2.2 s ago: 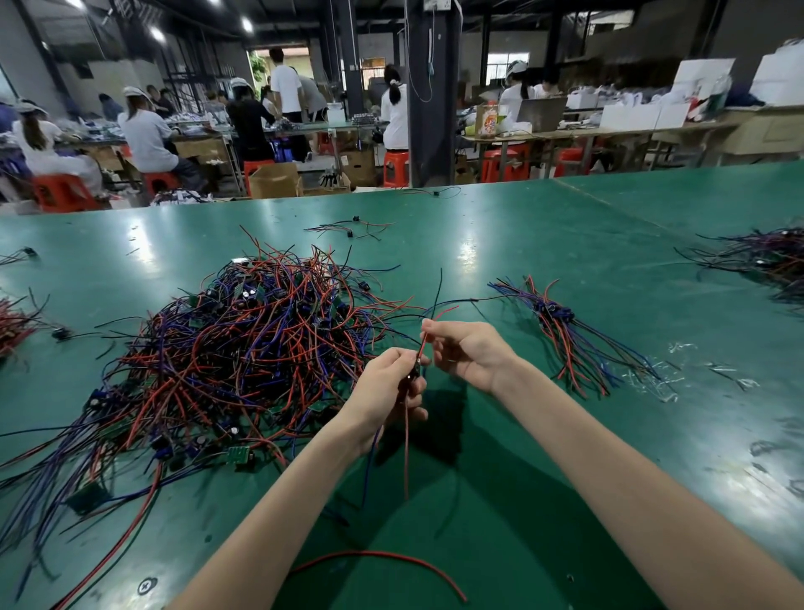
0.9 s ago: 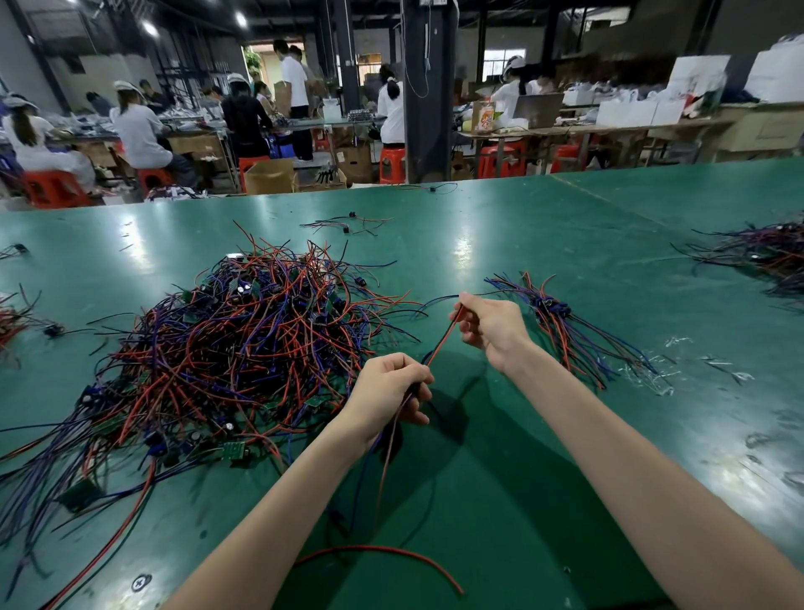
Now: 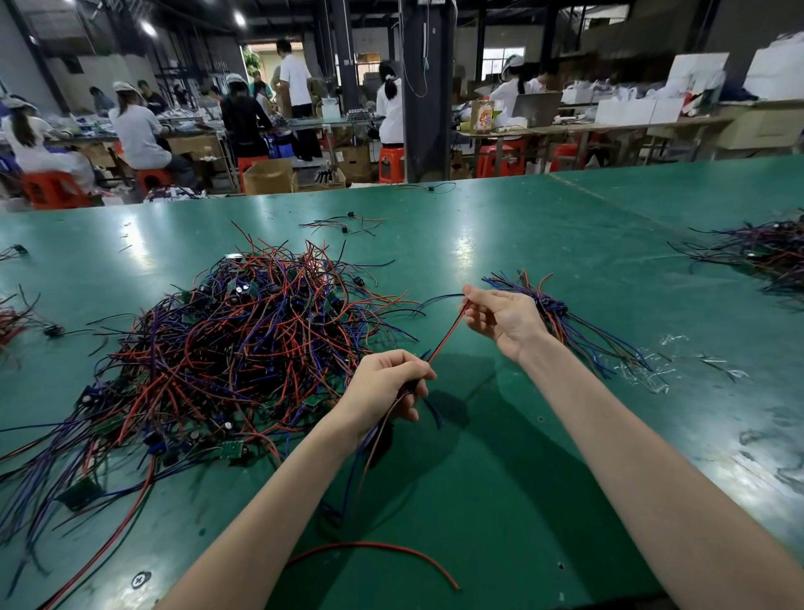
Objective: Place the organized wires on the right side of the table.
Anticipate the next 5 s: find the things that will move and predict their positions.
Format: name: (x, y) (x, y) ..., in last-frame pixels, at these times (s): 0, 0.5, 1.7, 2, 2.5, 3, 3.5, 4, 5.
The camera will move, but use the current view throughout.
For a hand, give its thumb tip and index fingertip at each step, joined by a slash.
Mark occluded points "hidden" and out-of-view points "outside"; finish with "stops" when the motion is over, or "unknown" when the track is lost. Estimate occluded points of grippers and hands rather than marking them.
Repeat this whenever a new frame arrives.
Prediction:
small circuit board with red, black and blue wires: (410, 386) (407, 385) (413, 389) (412, 390) (406, 387) (406, 387) (409, 389) (409, 377) (393, 338)
left hand: (427, 369)/(433, 378) (424, 369)/(430, 378) (435, 371)/(436, 385) (433, 370)/(434, 384) (428, 367)/(430, 381) (428, 369)/(429, 382) (432, 370)/(432, 383) (426, 360)/(432, 370) (407, 337)/(411, 326)
right hand: (461, 289)/(464, 300) (462, 287)/(471, 300) (454, 298)/(461, 310) (457, 298)/(463, 308) (467, 308)/(466, 304) (467, 298)/(465, 309) (467, 314)/(468, 314) (471, 284)/(472, 307) (396, 352)/(393, 361)

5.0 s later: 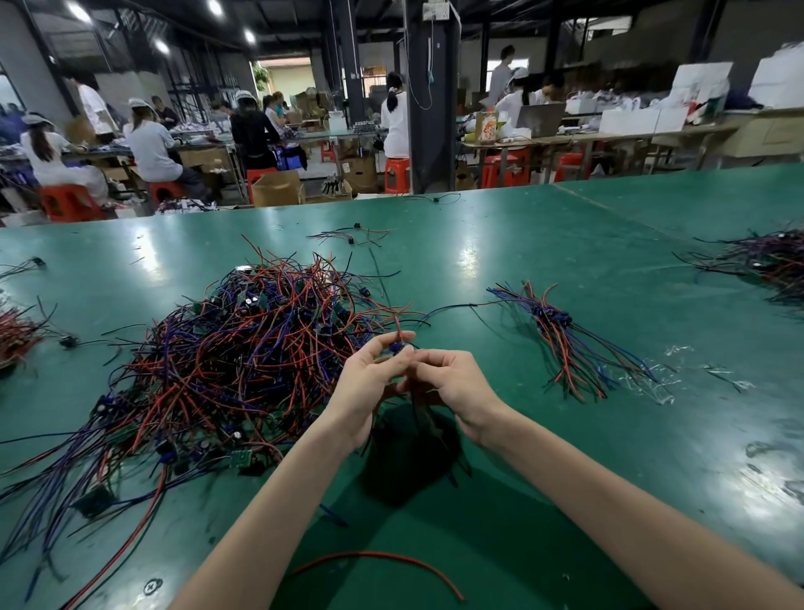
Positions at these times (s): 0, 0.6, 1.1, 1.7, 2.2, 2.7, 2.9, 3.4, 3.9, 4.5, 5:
small circuit board with red, black and blue wires: (398, 348) (391, 341) (384, 344) (375, 337) (370, 332) (344, 323) (349, 329) (344, 331) (343, 333) (353, 334) (390, 340)
left hand: (412, 348)/(415, 337) (400, 346)/(401, 329) (403, 356)/(399, 337) (395, 348)/(389, 333) (389, 341)/(385, 330) (364, 327)/(357, 317) (370, 333)/(360, 322) (364, 336)/(355, 326) (363, 341)/(356, 329) (372, 342)/(366, 329) (412, 349)/(404, 333)
right hand: (401, 363)/(398, 371) (390, 388)/(400, 396) (391, 394)/(400, 400) (405, 406)/(421, 412) (444, 382)/(440, 380) (414, 422)/(426, 423) (403, 423)/(405, 420) (400, 434)/(409, 431) (393, 447)/(378, 417) (394, 457)/(375, 429) (406, 364)/(409, 377)

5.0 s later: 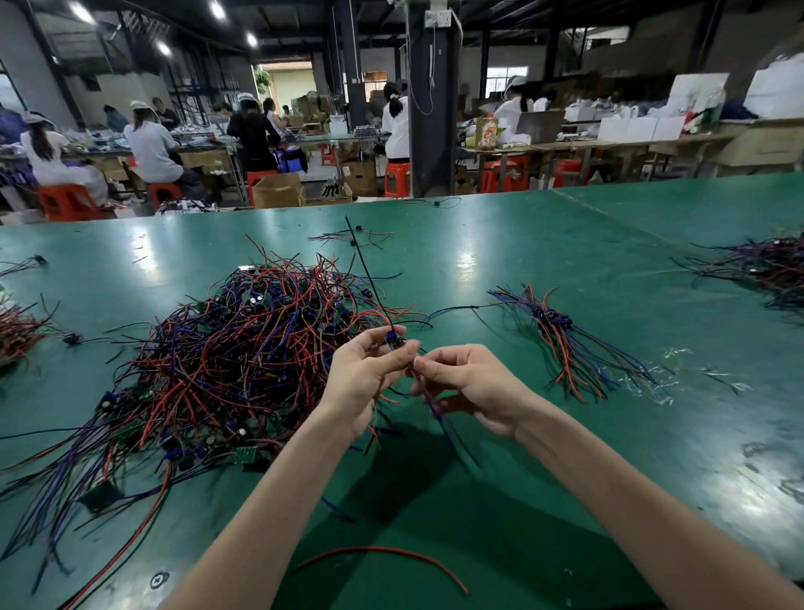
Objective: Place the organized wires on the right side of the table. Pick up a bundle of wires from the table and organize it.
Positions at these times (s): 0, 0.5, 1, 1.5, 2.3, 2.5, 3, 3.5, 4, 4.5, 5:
small circuit board with red, black and blue wires: (394, 340) (484, 238) (545, 315) hidden hidden hidden hidden hidden hidden hidden hidden
small circuit board with short red and black wires: hidden hidden hidden hidden (346, 317) (324, 324) (365, 271) (420, 326) (429, 322) (463, 242) (488, 218)
short loose blue wire: (428, 379) (428, 379) (428, 379) (420, 380) (438, 370) (441, 369) (447, 365) stops
left hand: (415, 349)/(408, 333) (425, 352)/(416, 319) (396, 351)/(401, 333) (380, 366)/(399, 355) (381, 363)/(379, 383) (388, 366)/(383, 389) (403, 358)/(404, 374) (386, 331)/(404, 332) (423, 369)/(425, 360) (410, 351)/(423, 354) (406, 370)/(422, 368)
right hand: (410, 363)/(413, 376) (484, 264)/(484, 263) (556, 331)/(559, 333) (409, 398)/(422, 374) (351, 307)/(342, 313) (310, 336)/(331, 332) (360, 264)/(360, 255) (420, 340)/(415, 316) (423, 330)/(433, 316) (425, 257)/(436, 253) (371, 314)/(371, 308)

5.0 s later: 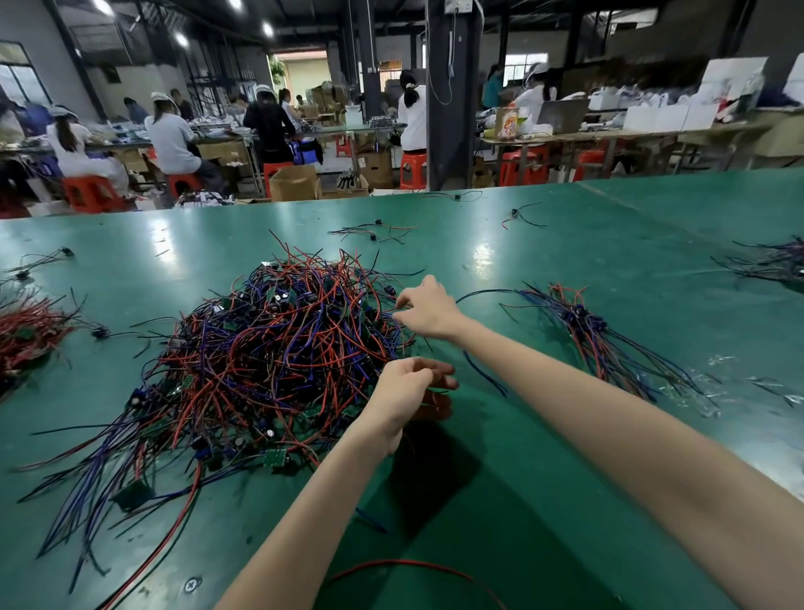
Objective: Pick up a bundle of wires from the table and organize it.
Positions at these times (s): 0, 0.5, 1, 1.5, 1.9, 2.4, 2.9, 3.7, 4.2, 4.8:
small circuit board with red, black and blue wires: (391, 296) (388, 295) (389, 302) (417, 335) (440, 361) (445, 376) (437, 388) (446, 401) stops
left hand: (436, 374)/(454, 372) (429, 372)/(446, 371) (375, 325)/(402, 331) (429, 329)/(433, 330) (456, 364)/(442, 354) (458, 372)/(466, 371) (457, 379)/(465, 384) (458, 389)/(469, 401) (460, 391)/(468, 403) (457, 384)/(466, 396)
right hand: (397, 313)/(397, 307) (402, 305)/(390, 305) (422, 324)/(415, 310) (439, 361)/(444, 375) (436, 352)/(439, 357) (468, 329)/(468, 337) (499, 318)/(501, 323) (507, 323)/(514, 331) (510, 312)/(517, 321) (508, 309)/(518, 323)

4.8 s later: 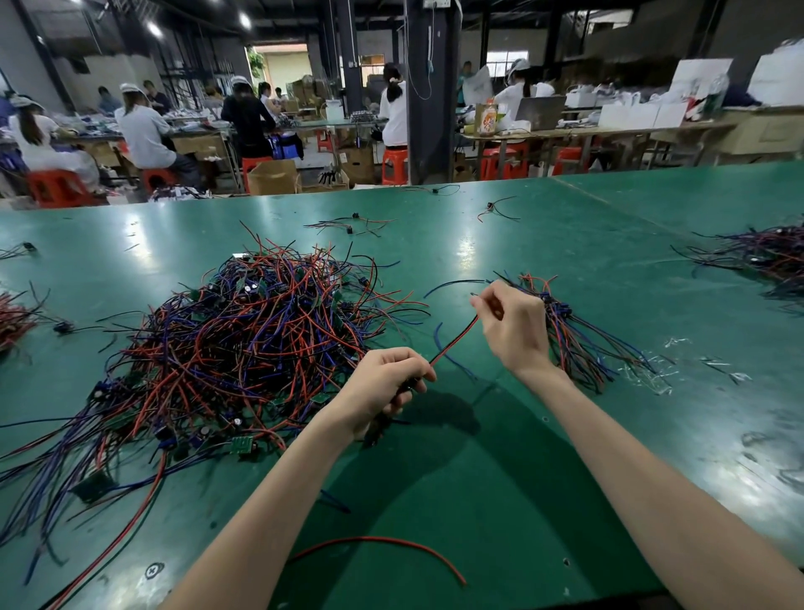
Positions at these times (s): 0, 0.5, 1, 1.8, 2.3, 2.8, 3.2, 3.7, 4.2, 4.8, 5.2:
small circuit board with red, black and blue wires: (411, 382) (407, 385) (405, 383) (378, 325) (382, 326) (373, 323) (365, 314) (332, 307) (323, 310) (325, 304) (311, 308)
left hand: (424, 369)/(431, 379) (420, 374)/(427, 383) (420, 368)/(427, 379) (379, 305)/(392, 304) (395, 332)/(394, 313) (391, 331)/(379, 309) (382, 322)/(367, 302) (351, 313)/(333, 296) (344, 316)/(331, 304) (346, 308)/(336, 298) (335, 313)/(320, 304)
right hand: (475, 296)/(484, 309) (476, 294)/(486, 299) (483, 292)/(489, 302) (376, 352)/(368, 356) (387, 353)/(386, 358) (388, 366)/(396, 376) (391, 380)/(384, 374) (386, 402)/(368, 376) (398, 399)/(371, 373) (415, 383)/(409, 383) (393, 400)/(384, 401)

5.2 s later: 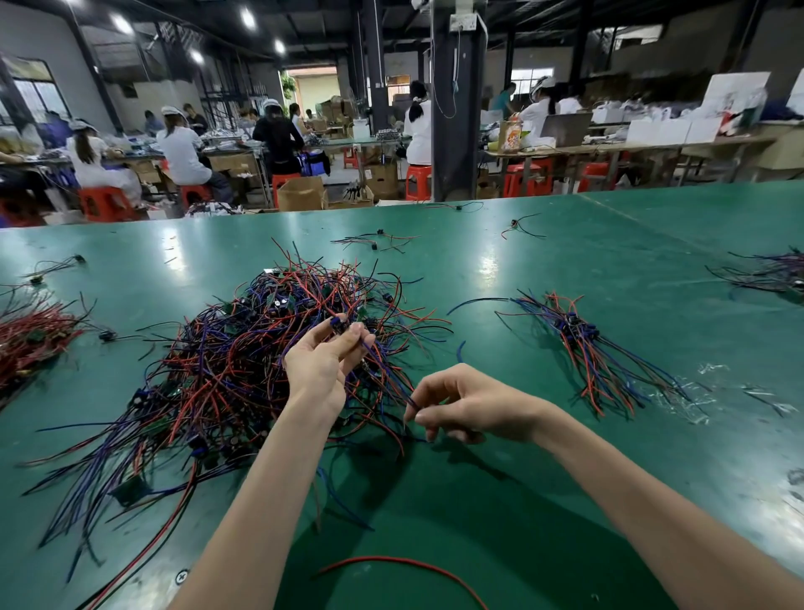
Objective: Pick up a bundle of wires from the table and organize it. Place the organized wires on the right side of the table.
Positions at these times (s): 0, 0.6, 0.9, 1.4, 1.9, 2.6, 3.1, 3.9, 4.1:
small circuit board with red, black and blue wires: (338, 325) (339, 324) (341, 321) (346, 319) (371, 322) (405, 330) (554, 272) (585, 330) hidden
left hand: (360, 329)/(347, 321) (360, 330)/(347, 319) (363, 328)/(349, 318) (366, 325)/(361, 317) (390, 329)/(383, 318) (421, 340)/(422, 325) (420, 343)/(428, 334) (400, 349)/(414, 343) (372, 337)/(382, 333)
right hand: (415, 418)/(407, 418) (418, 418)/(403, 416) (425, 415)/(405, 410) (426, 421)/(403, 411) (444, 339)/(429, 360) (420, 353)/(420, 353) (558, 295)/(558, 295) (598, 342)/(596, 333) (575, 319)/(586, 311)

